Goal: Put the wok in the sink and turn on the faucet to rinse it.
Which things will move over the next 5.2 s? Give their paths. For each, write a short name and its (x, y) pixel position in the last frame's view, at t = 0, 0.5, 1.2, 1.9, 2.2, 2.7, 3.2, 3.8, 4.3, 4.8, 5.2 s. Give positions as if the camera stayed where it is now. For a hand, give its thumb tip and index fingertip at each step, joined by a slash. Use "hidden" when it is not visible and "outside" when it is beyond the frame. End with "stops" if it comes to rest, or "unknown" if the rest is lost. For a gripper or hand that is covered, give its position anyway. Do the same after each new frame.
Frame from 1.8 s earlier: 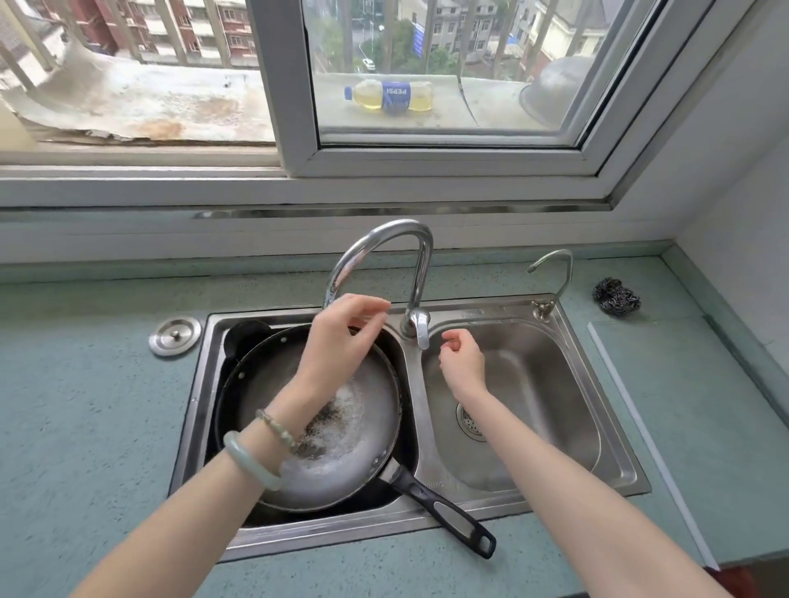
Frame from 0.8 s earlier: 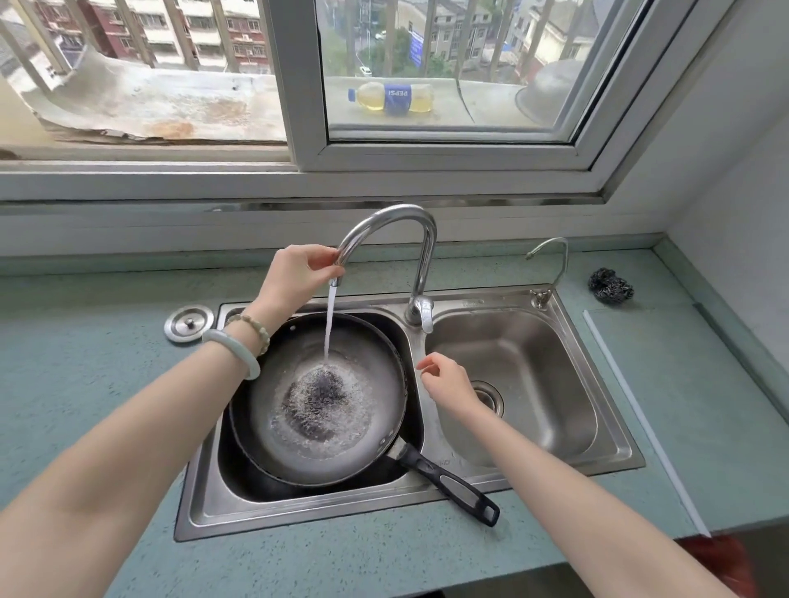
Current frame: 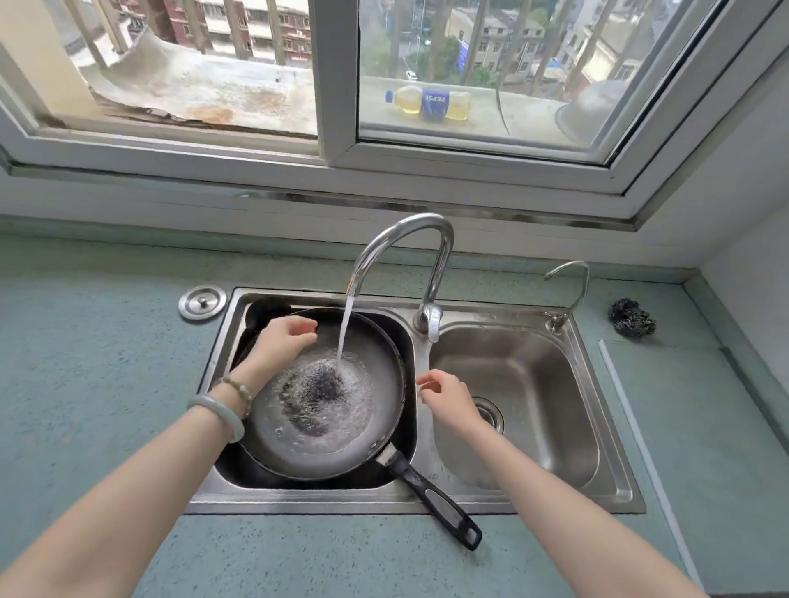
black wok with long handle: (319, 393) (319, 393) (319, 393) (322, 394) (326, 392) (324, 389) (326, 389) (321, 392) (318, 390) (322, 393) (344, 407)
left hand: (312, 338)/(315, 325) (348, 337)/(348, 332) (257, 351)/(269, 349) (231, 360)/(245, 337) (234, 364)/(249, 345) (236, 372)/(248, 344) (237, 374)/(245, 339) (243, 364)/(250, 346) (263, 327)/(258, 316) (256, 326)/(260, 307) (260, 333)/(261, 316)
right hand: (427, 393)/(413, 387) (407, 377)/(382, 358) (352, 318)/(346, 309) (336, 415)/(362, 380) (294, 396)/(313, 360) (312, 450)/(281, 457) (319, 397)/(318, 361) (368, 423)/(355, 421) (381, 471)/(396, 463) (386, 467)/(397, 462) (398, 459)/(407, 447)

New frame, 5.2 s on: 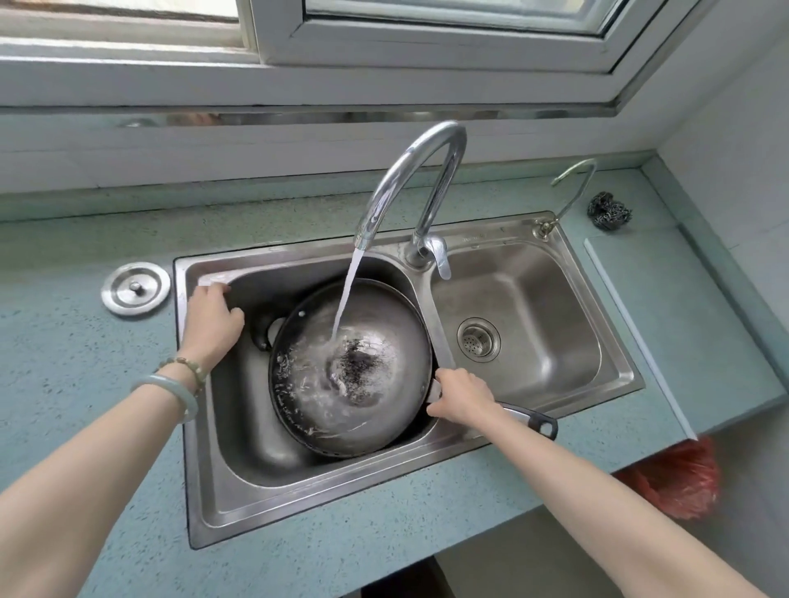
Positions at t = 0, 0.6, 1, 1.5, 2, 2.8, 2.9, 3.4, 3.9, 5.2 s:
black wok with long handle: (351, 366) (346, 357) (343, 346) (344, 342) (344, 334) (331, 354) (329, 359) (330, 371) stops
left hand: (233, 312)/(225, 289) (262, 304)/(261, 325) (251, 337)/(250, 337) (255, 324)/(275, 322) (312, 308)/(313, 304) (300, 350)/(292, 345) (292, 365)/(289, 355) (289, 380)/(289, 365) (287, 369)/(287, 352) (291, 369)/(292, 348)
right hand: (434, 407)/(440, 393) (454, 381)/(447, 368) (452, 394)/(446, 368) (446, 368)/(443, 353) (444, 344)/(437, 332) (349, 290)/(337, 305) (370, 294)/(365, 303) (341, 284)/(335, 287) (397, 365)/(425, 388) (340, 323)/(351, 338)

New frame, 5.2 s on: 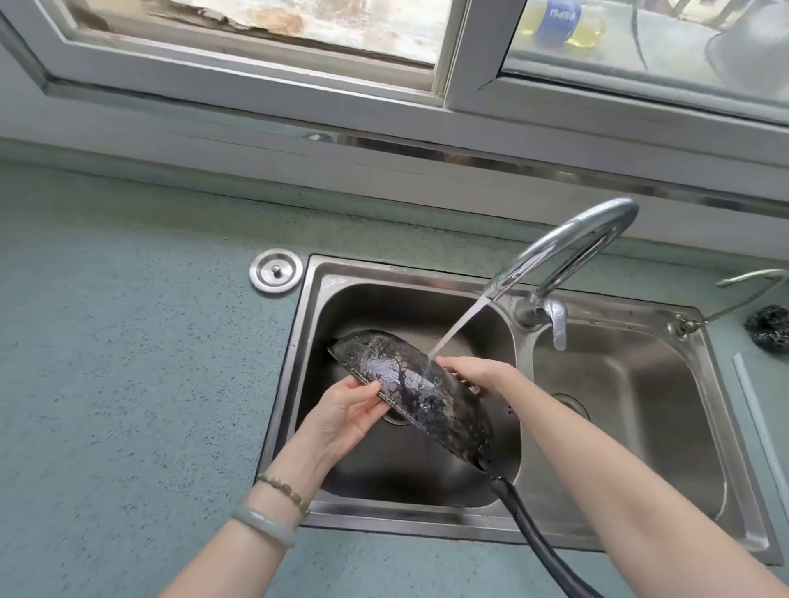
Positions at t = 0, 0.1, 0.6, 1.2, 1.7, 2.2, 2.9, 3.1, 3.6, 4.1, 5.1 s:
black wok with long handle: (413, 395) (415, 389) (417, 387) (413, 401) (413, 399) (406, 398) (425, 393) (422, 397) (418, 423) (444, 397) (462, 387)
left hand: (384, 388)/(391, 369) (388, 382)/(394, 364) (388, 379)/(394, 361) (377, 393)/(383, 376) (373, 377)/(385, 370) (373, 409)/(371, 383) (310, 420)/(343, 420) (314, 429)/(336, 431) (324, 474)/(343, 438) (383, 382)/(392, 345) (409, 307)/(418, 311)
right hand: (432, 356)/(437, 373) (412, 342)/(416, 359) (414, 323)/(410, 336) (442, 315)/(450, 316) (467, 418)/(490, 440) (501, 505)/(501, 501) (528, 495)/(529, 475) (529, 509)/(529, 487) (525, 519)/(514, 493) (517, 518)/(520, 513) (537, 476)/(548, 478)

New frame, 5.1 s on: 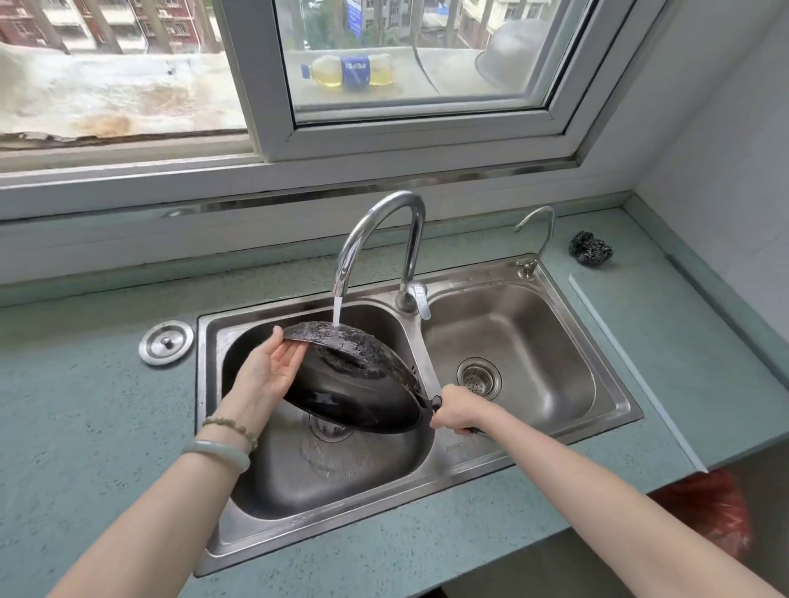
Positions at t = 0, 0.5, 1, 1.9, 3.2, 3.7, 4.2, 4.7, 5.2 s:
black wok with long handle: (354, 377) (345, 372) (329, 378) (308, 400) (341, 382) (325, 377) (332, 370) (342, 380) (333, 405)
left hand: (286, 328)/(294, 329) (307, 330)/(308, 326) (273, 346)/(277, 334) (224, 426)/(201, 373) (236, 346)/(237, 349) (218, 375)/(232, 386) (228, 376)/(241, 387) (222, 364)/(234, 358) (225, 356)/(242, 358)
right hand: (440, 425)/(447, 422) (427, 429)/(443, 429) (434, 439)/(435, 434) (412, 498)/(421, 482) (442, 459)/(454, 459) (437, 442)/(454, 432) (442, 430)/(456, 430) (456, 429)/(465, 422) (471, 424)/(472, 420)

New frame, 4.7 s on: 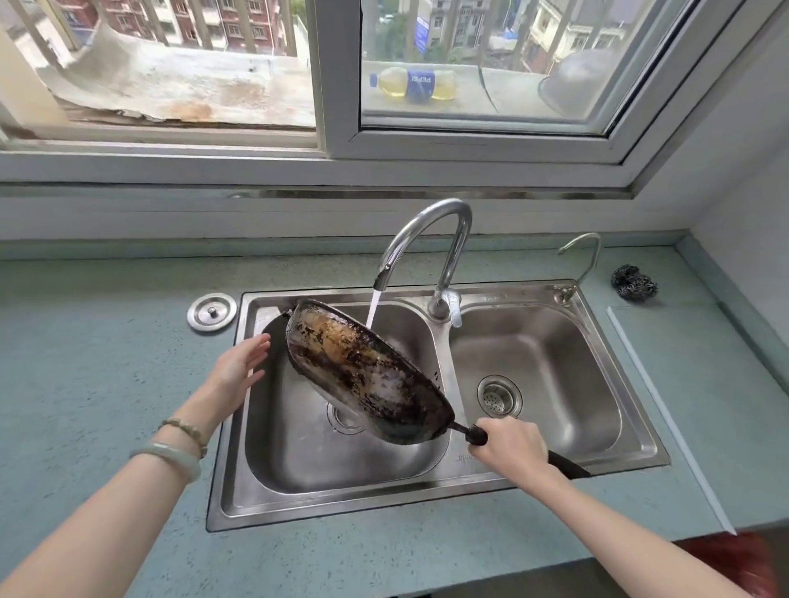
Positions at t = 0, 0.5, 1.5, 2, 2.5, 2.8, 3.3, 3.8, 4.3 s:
black wok with long handle: (367, 372) (357, 395) (342, 384) stops
left hand: (261, 338)/(272, 335) (265, 331)/(279, 336) (264, 367)/(262, 348) (270, 364)/(260, 346) (267, 362)/(265, 342) (274, 364)/(277, 342) (325, 421)/(322, 383) (343, 415)/(331, 381) (333, 417)/(332, 376)
right hand: (473, 440)/(482, 434) (489, 437)/(490, 433) (445, 455)/(448, 441) (436, 401)/(440, 397) (453, 319)/(446, 334) (455, 327)/(446, 338) (366, 412)/(374, 376) (356, 408)/(366, 372) (358, 407)/(354, 377)

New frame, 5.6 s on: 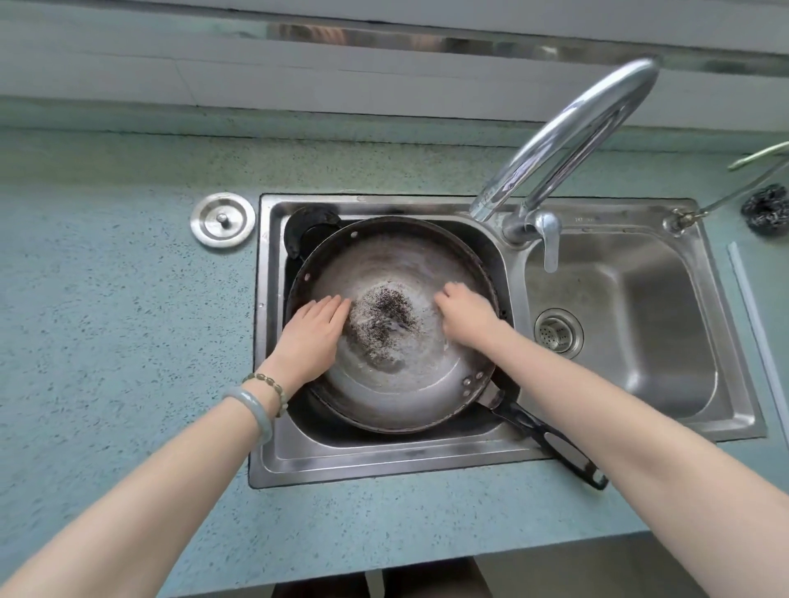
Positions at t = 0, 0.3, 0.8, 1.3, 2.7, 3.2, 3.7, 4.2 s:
black wok with long handle: (393, 324) (393, 324) (393, 324) (393, 324) (389, 324) (397, 326) (412, 304) (417, 300)
left hand: (321, 340)/(339, 306) (316, 335)/(330, 295) (346, 340)/(355, 311) (341, 344)/(361, 337) (307, 233)/(303, 223) (295, 238)/(292, 230) (281, 236)/(277, 209) (270, 281)/(253, 263)
right hand: (449, 319)/(442, 303) (352, 334)/(343, 304) (464, 339)/(452, 334) (440, 366)/(427, 331) (486, 416)/(507, 388) (515, 421)/(534, 412) (549, 397)/(561, 384) (562, 382)/(567, 368)

